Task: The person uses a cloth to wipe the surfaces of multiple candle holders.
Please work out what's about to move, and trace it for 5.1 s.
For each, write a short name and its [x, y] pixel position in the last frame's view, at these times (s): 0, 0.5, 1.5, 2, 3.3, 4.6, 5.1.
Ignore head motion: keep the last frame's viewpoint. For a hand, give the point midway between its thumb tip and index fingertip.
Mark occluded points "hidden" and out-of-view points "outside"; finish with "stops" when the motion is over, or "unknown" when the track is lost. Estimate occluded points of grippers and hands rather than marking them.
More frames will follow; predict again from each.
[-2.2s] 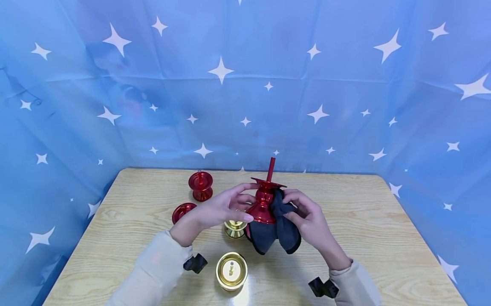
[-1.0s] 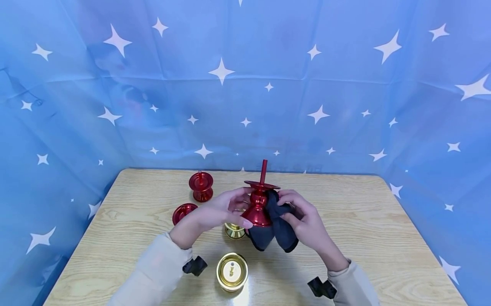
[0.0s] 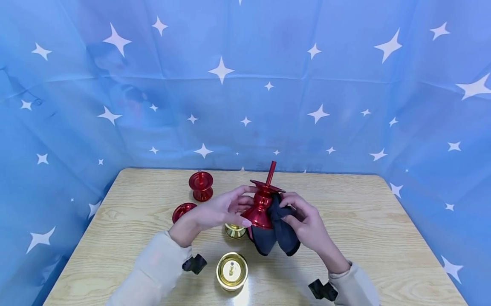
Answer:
red metal candle holder: [263, 201] [259, 198] [259, 204] [256, 199] [238, 191] [241, 186] [241, 186]
left hand: [262, 208] [267, 205] [261, 186] [253, 182] [235, 185] [221, 168] [183, 191]
right hand: [288, 213] [286, 211] [289, 212] [285, 208] [297, 210] [301, 211] [302, 211]

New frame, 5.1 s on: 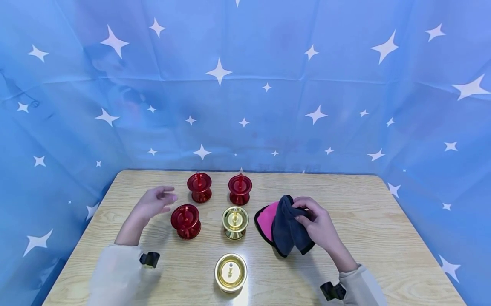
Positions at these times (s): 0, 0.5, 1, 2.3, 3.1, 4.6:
red metal candle holder: [186, 221] [188, 221] [191, 208] [256, 204] [258, 205] [262, 199]
left hand: [182, 193] [184, 215] [190, 200] [259, 198] [267, 200] [268, 193]
right hand: [301, 212] [301, 212] [303, 208] [278, 199] [276, 200] [282, 194]

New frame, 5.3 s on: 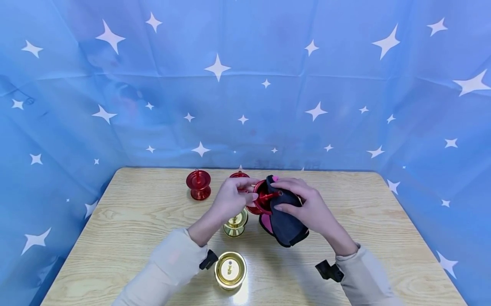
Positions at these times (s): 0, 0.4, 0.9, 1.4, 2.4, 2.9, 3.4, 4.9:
dark gray and pink cloth: [284, 216] [282, 217] [283, 218] [289, 218] [281, 210] [276, 217] [281, 214] [273, 216]
right hand: [279, 197] [276, 200] [277, 202] [280, 204] [285, 199] [283, 206] [281, 201] [279, 207]

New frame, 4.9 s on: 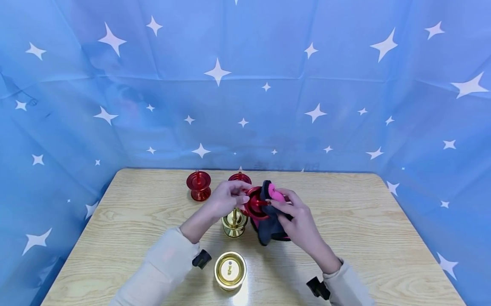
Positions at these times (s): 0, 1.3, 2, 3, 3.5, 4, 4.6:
red metal candle holder: [256, 203] [260, 202] [257, 198] [259, 197] [259, 200] [262, 212] [258, 188]
left hand: [257, 195] [262, 195] [258, 191] [262, 193] [263, 193] [264, 200] [256, 178]

